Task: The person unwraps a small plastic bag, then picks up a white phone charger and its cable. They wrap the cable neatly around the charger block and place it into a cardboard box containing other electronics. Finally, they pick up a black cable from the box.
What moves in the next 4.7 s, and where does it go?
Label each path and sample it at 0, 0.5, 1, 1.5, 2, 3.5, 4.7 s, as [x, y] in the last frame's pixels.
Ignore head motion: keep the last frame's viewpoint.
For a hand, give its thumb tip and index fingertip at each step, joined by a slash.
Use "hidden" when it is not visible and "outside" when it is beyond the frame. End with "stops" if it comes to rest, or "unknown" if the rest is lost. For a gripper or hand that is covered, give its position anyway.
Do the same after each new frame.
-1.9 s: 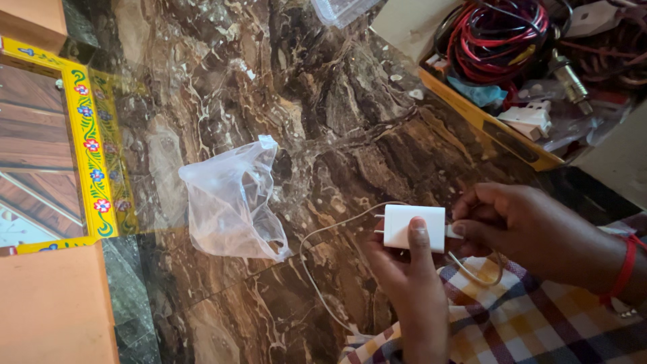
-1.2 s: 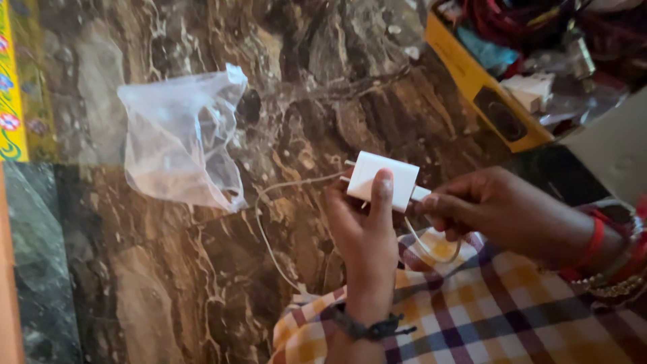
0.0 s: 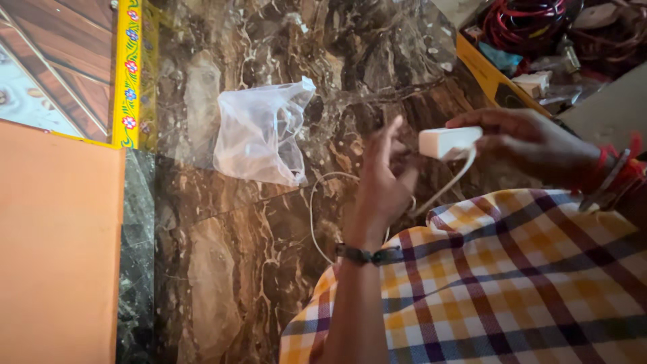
white phone charger with cable: [450, 143] [436, 141] [425, 142] [408, 146] [416, 154] [428, 165] [423, 142]
left hand: [420, 154]/[401, 126] [452, 156]/[414, 134] [415, 134]/[425, 149] [383, 140]/[412, 142] [385, 148]/[420, 143] [375, 136]/[428, 142] [407, 133]/[416, 137]
right hand: [478, 146]/[455, 130] [495, 120]/[471, 154] [459, 161]/[463, 190] [445, 179]/[442, 193] [435, 186]/[441, 201] [444, 195]/[426, 145] [451, 160]/[451, 167]

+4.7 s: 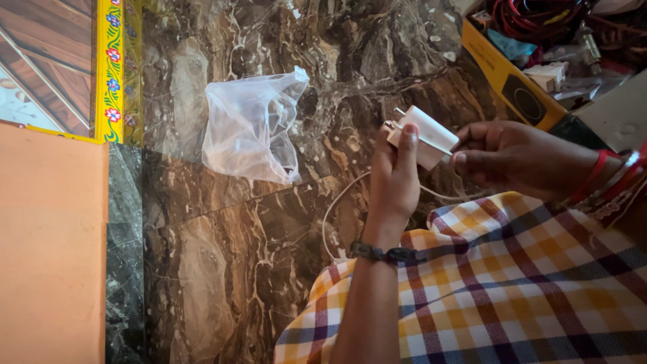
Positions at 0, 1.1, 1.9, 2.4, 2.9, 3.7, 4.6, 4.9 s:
white phone charger with cable: [424, 138] [425, 154] [440, 142] [434, 131] [421, 140] [420, 147] [439, 148] [448, 139]
left hand: [407, 129]/[416, 132] [392, 135]/[427, 149] [420, 134]/[414, 122] [449, 148]/[421, 115] [404, 130]/[409, 134] [385, 127]/[415, 142] [418, 148]/[399, 126] [449, 168]/[438, 113]
right hand: [453, 156]/[452, 164] [453, 169]/[442, 167] [457, 154]/[448, 159] [459, 147]/[455, 157] [455, 160]/[449, 163] [454, 166]/[445, 147] [454, 166]/[437, 122] [468, 156]/[445, 123]

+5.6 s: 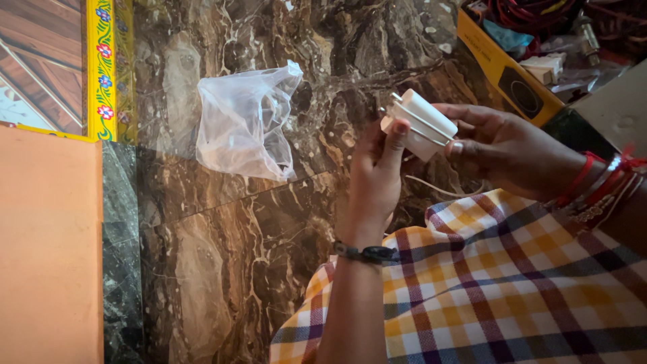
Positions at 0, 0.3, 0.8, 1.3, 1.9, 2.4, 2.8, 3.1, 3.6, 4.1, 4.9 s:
white phone charger with cable: [420, 125] [405, 127] [400, 121] [431, 126] [452, 115] [426, 124] [422, 120] [412, 123] [398, 136] [413, 134] [443, 113]
left hand: [398, 127]/[410, 118] [369, 123]/[401, 123] [365, 129]/[394, 115] [390, 130]/[428, 120] [457, 156]/[428, 94] [449, 149]/[409, 99] [417, 141]/[391, 104] [397, 141]/[381, 103] [368, 141]/[376, 109] [377, 147]/[409, 126] [449, 147]/[421, 92]
right hand: [453, 149]/[429, 118] [449, 144]/[419, 123] [459, 135]/[447, 132] [458, 144]/[439, 94] [459, 130]/[448, 106] [456, 144]/[440, 112] [458, 140]/[441, 103] [456, 137]/[437, 112] [448, 152]/[432, 124] [457, 149]/[443, 86] [472, 131]/[464, 109]

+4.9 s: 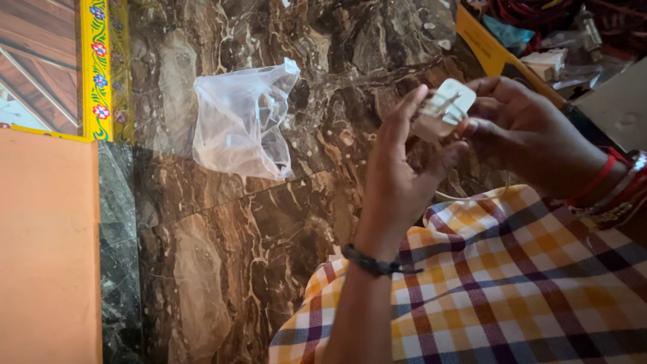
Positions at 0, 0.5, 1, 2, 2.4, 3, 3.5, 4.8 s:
white phone charger with cable: [443, 110] [410, 113] [405, 125] [452, 168] [445, 156] [423, 137] [371, 131] [458, 173]
left hand: [449, 145]/[419, 89] [375, 121]/[394, 107] [393, 120]/[398, 114] [461, 168]/[456, 141] [466, 164]/[433, 127] [439, 131]/[403, 116] [355, 122]/[346, 109] [475, 174]/[455, 142]
right hand: [472, 128]/[464, 106] [469, 127]/[456, 130] [454, 137]/[446, 142] [474, 145]/[473, 153] [484, 140]/[495, 138] [462, 151]/[461, 128] [462, 161]/[464, 147] [489, 175]/[469, 142]

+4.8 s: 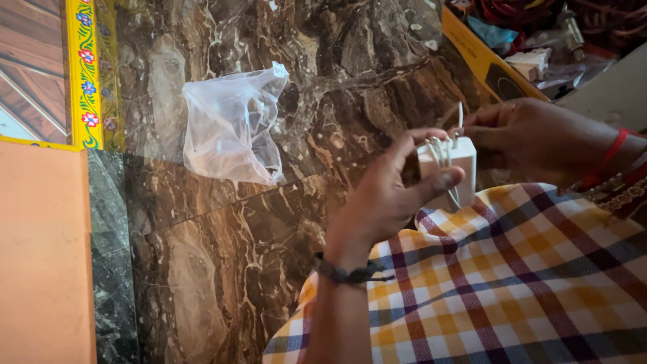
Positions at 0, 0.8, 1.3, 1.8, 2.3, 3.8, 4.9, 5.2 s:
white phone charger with cable: [447, 172] [422, 151] [406, 139] [383, 137] [398, 142] [424, 157] [441, 169] [447, 171]
left hand: [462, 173]/[442, 141] [432, 143]/[404, 129] [397, 130]/[375, 112] [362, 129]/[356, 115] [365, 130]/[372, 125] [390, 137]/[401, 139] [454, 165]/[427, 146] [459, 170]/[434, 147]
right hand: [478, 173]/[457, 141] [463, 115]/[453, 130] [454, 138]/[431, 138] [462, 138]/[451, 131] [462, 139]/[467, 122] [453, 135]/[447, 150] [487, 170]/[491, 167] [483, 167]/[485, 165]

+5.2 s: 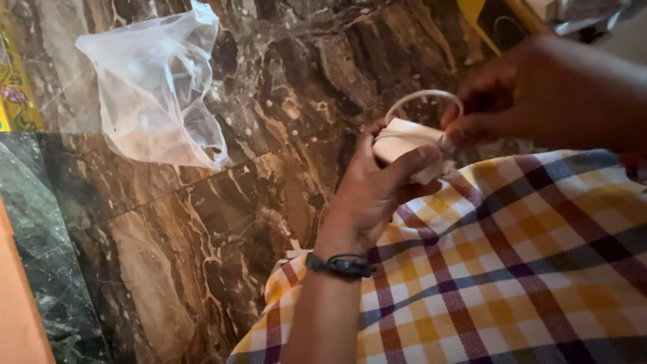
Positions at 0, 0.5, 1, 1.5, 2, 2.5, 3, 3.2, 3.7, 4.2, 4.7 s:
white phone charger with cable: [412, 148] [394, 144] [401, 142] [395, 143] [383, 136] [370, 132] [381, 139] [382, 141] [380, 147] [404, 138] [418, 149]
left hand: [425, 150]/[397, 117] [399, 137]/[399, 116] [414, 138]/[388, 114] [410, 140]/[385, 118] [391, 128]/[366, 113] [368, 123]/[348, 113] [381, 129]/[359, 121] [380, 128]/[364, 123] [379, 132]/[355, 112] [416, 139]/[372, 101] [437, 154]/[393, 108]
right hand: [453, 141]/[456, 135] [436, 130]/[438, 136] [458, 111]/[451, 105] [453, 138]/[449, 148] [428, 151]/[420, 113] [409, 169]/[399, 142] [412, 180]/[438, 151] [405, 167]/[426, 155] [435, 180]/[464, 189] [446, 138]/[456, 152] [435, 134]/[435, 127]

